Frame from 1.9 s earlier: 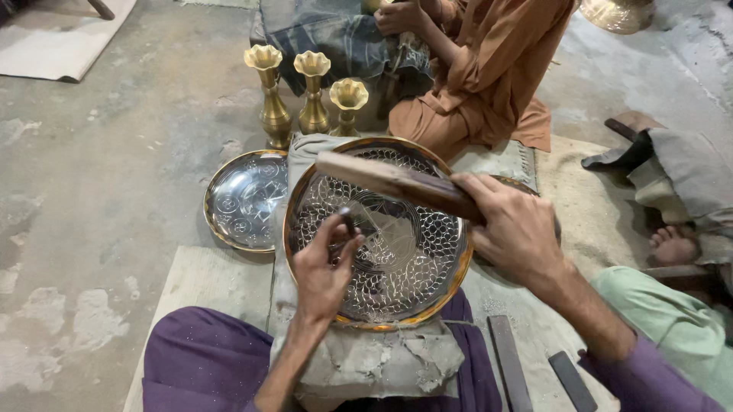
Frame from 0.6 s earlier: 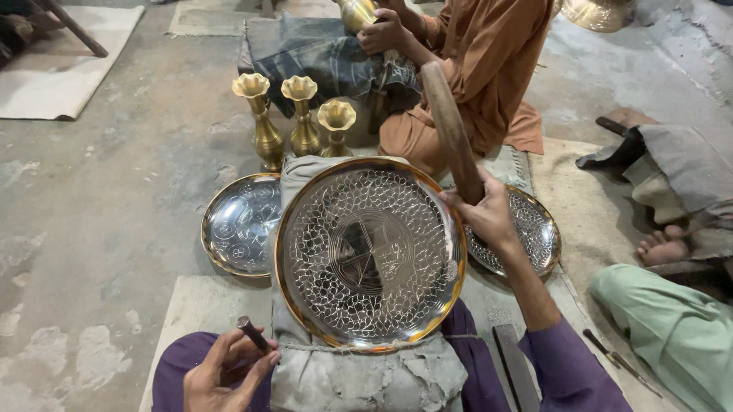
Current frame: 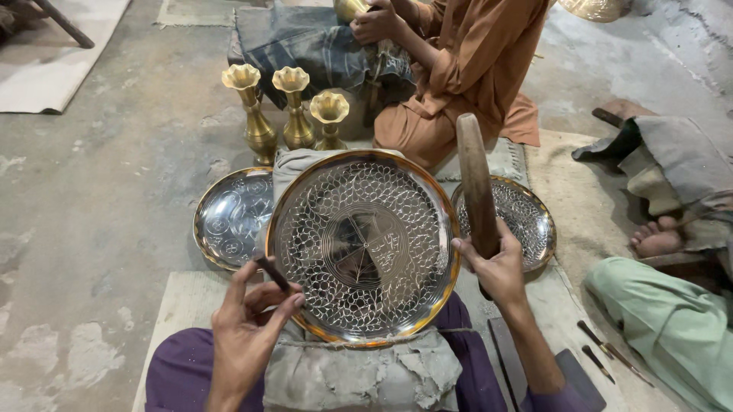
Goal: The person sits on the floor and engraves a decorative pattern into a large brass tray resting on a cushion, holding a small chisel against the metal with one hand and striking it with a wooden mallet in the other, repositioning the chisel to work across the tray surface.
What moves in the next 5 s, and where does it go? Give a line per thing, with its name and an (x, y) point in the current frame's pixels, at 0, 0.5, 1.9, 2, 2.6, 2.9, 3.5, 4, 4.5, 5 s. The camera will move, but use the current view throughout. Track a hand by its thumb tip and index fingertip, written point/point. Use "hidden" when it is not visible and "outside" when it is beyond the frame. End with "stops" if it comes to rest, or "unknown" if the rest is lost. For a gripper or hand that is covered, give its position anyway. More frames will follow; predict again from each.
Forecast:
long wooden mallet stick: (479, 200) (532, 304) (486, 229) (479, 225) (457, 220) (465, 230) (475, 257) (474, 267) (479, 272) (479, 271)
small dark metal chisel: (277, 276) (348, 242) (387, 243) (388, 243) (391, 245) (401, 252) (403, 257) (411, 261) (413, 261) (404, 252)
left hand: (295, 299)/(267, 258) (354, 261)/(341, 220) (386, 262)/(386, 225) (387, 264)/(388, 228) (388, 262)/(394, 228) (392, 267)/(407, 232) (397, 271)/(411, 239) (398, 277)/(422, 248) (396, 279)/(420, 253) (395, 268)/(412, 236)
right hand: (456, 240)/(468, 228) (437, 336)/(455, 326) (489, 283)/(505, 233) (488, 279)/(501, 227) (491, 272)/(482, 211) (497, 282)/(492, 227) (505, 297)/(498, 246) (505, 309)/(505, 263) (503, 314)/(510, 267) (507, 318)/(506, 268)

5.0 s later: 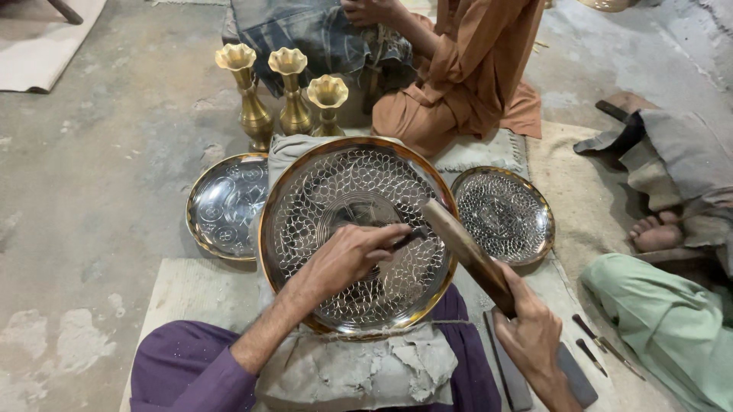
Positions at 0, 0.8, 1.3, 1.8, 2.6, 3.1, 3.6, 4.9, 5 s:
long wooden mallet stick: (476, 263) (506, 250) (506, 239) (502, 236) (456, 184) (412, 198) (415, 206) (482, 250) (509, 250)
small dark metal chisel: (401, 243) (404, 242) (408, 246) (406, 245) (373, 234) (360, 238) (363, 238) (407, 247) (407, 250)
left hand: (392, 259)/(410, 226) (391, 257)/(414, 224) (391, 259)/(418, 230) (390, 259)/(410, 229) (374, 251)/(370, 217) (370, 250)/(362, 229) (373, 253)/(364, 230) (393, 260)/(418, 233) (391, 260)/(418, 236)
right hand: (502, 311)/(503, 261) (487, 297)/(509, 259) (485, 285)/(502, 256) (488, 280)/(500, 253) (487, 225)/(479, 166) (471, 219)/(436, 175) (477, 227)/(447, 189) (483, 286)/(495, 266) (477, 289)/(487, 267)

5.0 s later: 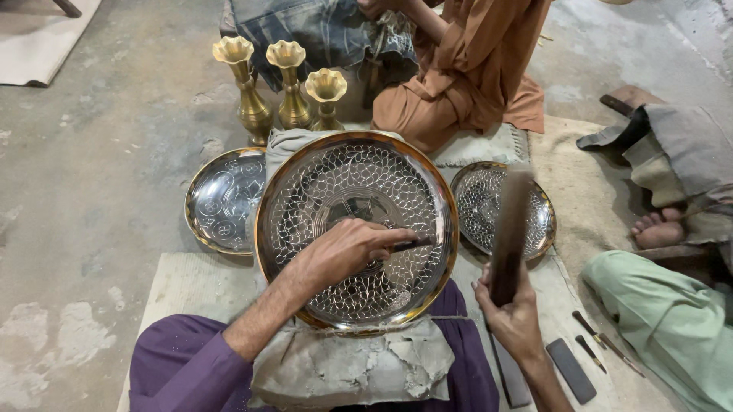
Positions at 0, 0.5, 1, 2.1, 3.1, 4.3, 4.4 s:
long wooden mallet stick: (508, 246) (493, 262) (487, 269) (474, 237) (447, 204) (456, 195) (466, 228)
small dark metal chisel: (405, 246) (412, 251) (410, 256) (389, 236) (359, 229) (377, 231) (381, 233)
left hand: (390, 256)/(417, 232) (390, 249)/(418, 237) (394, 253)/(423, 244) (377, 253)/(392, 224) (361, 244)/(354, 217) (371, 250)/(379, 219) (374, 251)/(384, 219)
right hand: (476, 286)/(486, 263) (471, 297)/(481, 276) (472, 306)/(483, 279) (490, 271)/(500, 241) (466, 227)/(427, 180) (479, 239)/(467, 196) (497, 255)/(478, 212)

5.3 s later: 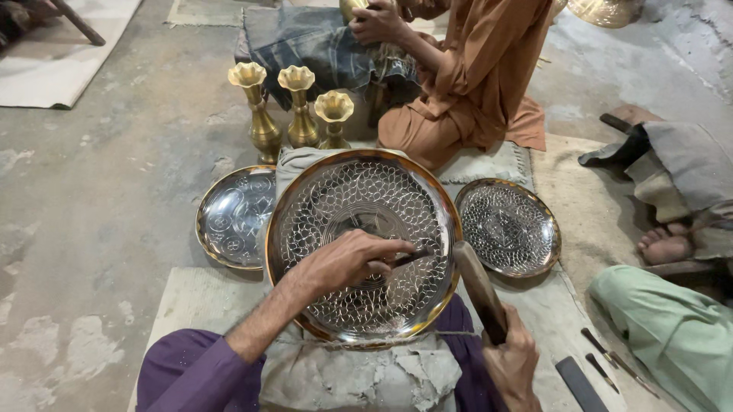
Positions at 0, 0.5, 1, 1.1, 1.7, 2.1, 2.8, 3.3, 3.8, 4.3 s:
long wooden mallet stick: (483, 298) (487, 291) (498, 285) (522, 283) (492, 289) (489, 260) (471, 294) (483, 299) (515, 304) (481, 291)
small dark metal chisel: (407, 259) (412, 267) (411, 264) (411, 266) (382, 243) (387, 245) (402, 268) (404, 272) (405, 271) (402, 262)
left hand: (390, 272)/(415, 246) (390, 268)/(423, 258) (388, 268)/(417, 253) (388, 270)/(418, 255) (376, 262)/(385, 229) (378, 265)/(391, 231) (378, 274)/(412, 255) (384, 282)/(411, 261) (383, 277)/(410, 260) (383, 273)/(411, 250)
right hand: (491, 327)/(498, 300) (494, 312)/(503, 291) (490, 312)/(500, 294) (493, 306)/(506, 292) (488, 326)/(498, 293) (490, 301)/(505, 262) (486, 318)/(495, 289) (486, 324)/(499, 296) (486, 323)/(502, 303) (478, 326)/(497, 286)

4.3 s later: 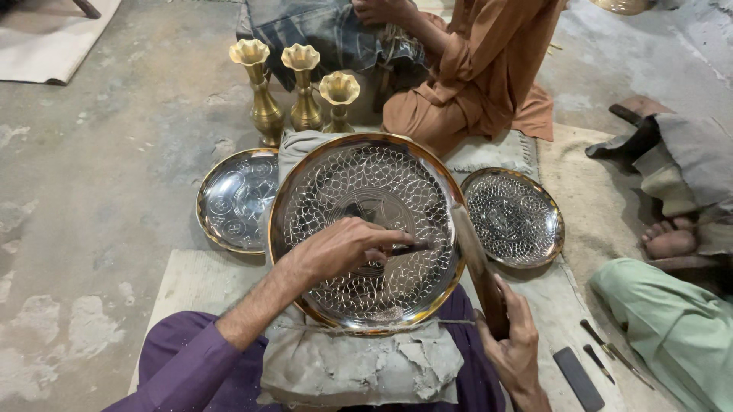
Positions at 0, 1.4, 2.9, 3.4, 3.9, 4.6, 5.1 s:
long wooden mallet stick: (482, 280) (492, 233) (478, 257) (496, 299) (474, 296) (483, 266) (500, 260)
small dark metal chisel: (404, 250) (385, 234) (408, 249) (413, 266) (406, 257) (401, 243) (390, 227)
left hand: (386, 260)/(414, 238) (376, 249)/(386, 217) (387, 262)/(412, 238) (396, 267)/(420, 255) (387, 260)/(415, 243) (387, 257)/(409, 231) (388, 247)/(391, 214)
right hand: (478, 315)/(499, 276) (496, 267)/(510, 218) (487, 293)/(495, 250) (484, 317)/(498, 298) (493, 327)/(492, 294) (500, 302)/(496, 252) (500, 298)/(513, 249)

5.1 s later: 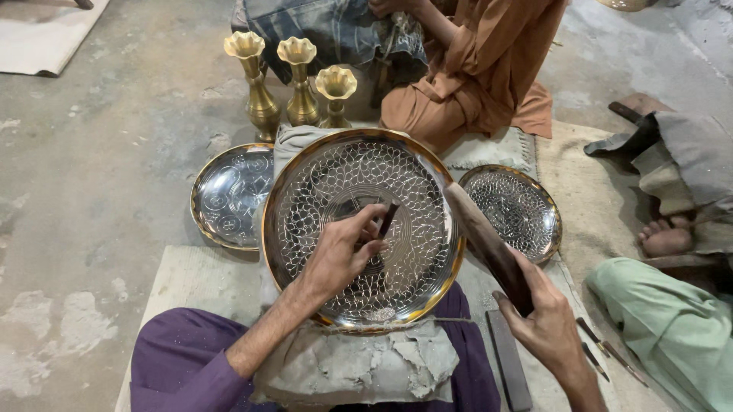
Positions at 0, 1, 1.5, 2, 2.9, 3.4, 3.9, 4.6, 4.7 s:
long wooden mallet stick: (497, 257) (491, 225) (493, 236) (478, 250) (465, 141) (497, 230) (488, 234) (493, 215) (489, 194)
small dark metal chisel: (386, 224) (385, 226) (397, 235) (389, 225) (398, 211) (417, 215) (415, 221) (403, 210) (401, 210)
left hand: (385, 245)/(387, 211) (385, 247)/(387, 212) (387, 250)/(401, 216) (381, 243)/(394, 208) (388, 231)/(401, 200) (402, 235)/(425, 203) (402, 237)/(426, 209) (395, 227)/(404, 196) (393, 226)/(402, 200)
right hand: (496, 296)/(510, 247) (510, 253)/(477, 194) (525, 270)/(496, 212) (500, 283)/(496, 239) (445, 193)/(463, 170) (499, 273)/(517, 227) (515, 274)/(511, 227) (521, 249)/(494, 192) (525, 239)/(512, 176)

